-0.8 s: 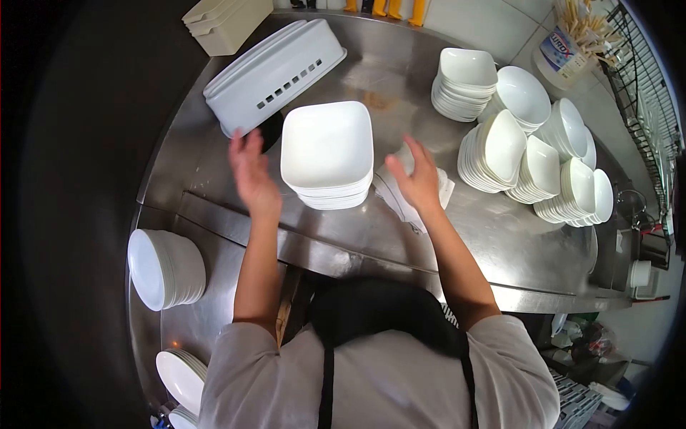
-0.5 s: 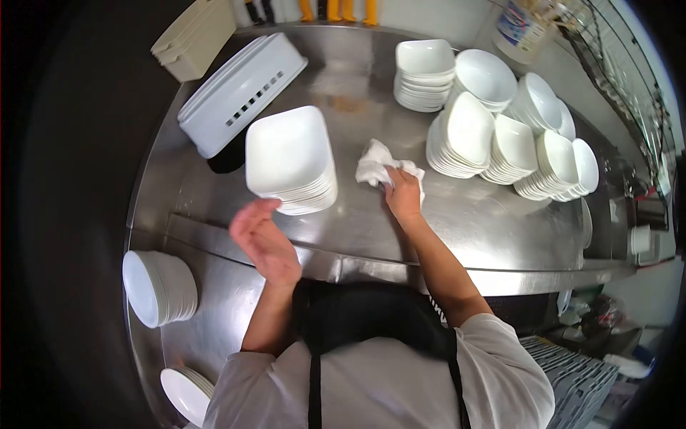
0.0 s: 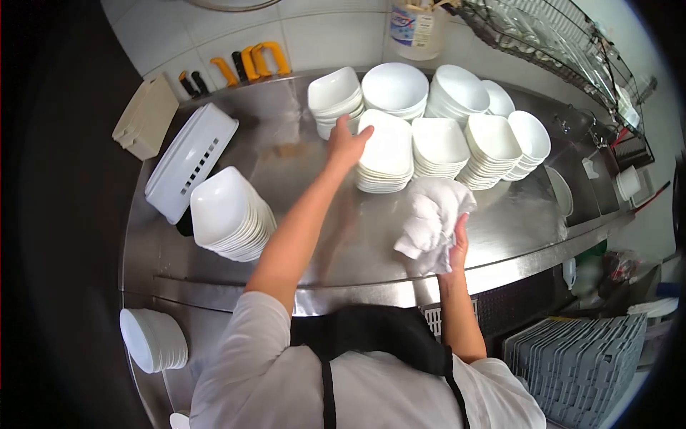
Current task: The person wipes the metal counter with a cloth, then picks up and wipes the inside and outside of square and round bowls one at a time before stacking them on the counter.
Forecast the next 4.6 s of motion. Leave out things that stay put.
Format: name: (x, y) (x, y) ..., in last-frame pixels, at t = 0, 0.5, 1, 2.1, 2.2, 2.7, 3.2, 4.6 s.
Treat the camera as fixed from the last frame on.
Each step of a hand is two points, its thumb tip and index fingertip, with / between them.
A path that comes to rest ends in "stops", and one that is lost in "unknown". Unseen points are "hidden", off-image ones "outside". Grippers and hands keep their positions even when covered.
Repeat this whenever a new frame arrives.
white cloth: (434, 222) (486, 223) (383, 129) (393, 206) (391, 217) (398, 227) (434, 234) (401, 140)
white square bowl: (386, 142) (405, 121) (366, 149) (345, 232) (329, 228) (218, 203) stops
white square bowl: hidden (384, 148) (384, 148) (384, 148) (384, 148) (384, 148) (384, 148) (397, 116)
left hand: (368, 131)/(346, 118) (383, 112)/(397, 95) (346, 121)/(344, 105) (311, 213)/(299, 221) (289, 210)/(279, 216) (191, 193)/(183, 201) (360, 133)/(340, 133) (382, 109)/(382, 88)
right hand: (464, 215)/(440, 202) (508, 223)/(490, 205) (374, 163)/(378, 137) (393, 203)/(373, 199) (405, 197)/(384, 192) (424, 202)/(396, 195) (463, 218)/(432, 208) (384, 168)/(393, 136)

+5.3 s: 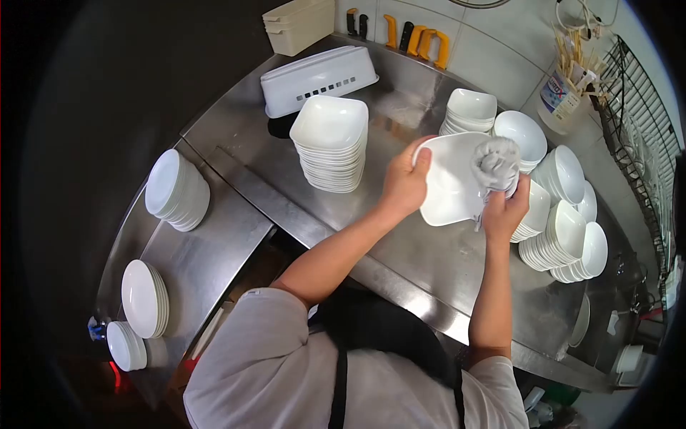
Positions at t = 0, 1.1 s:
white cloth: (496, 166) (434, 220)
white square bowl: (457, 178) (401, 207)
left hand: (430, 151)/(437, 144) (318, 199)/(308, 191)
right hand: (495, 181)/(504, 167) (424, 221)/(429, 214)

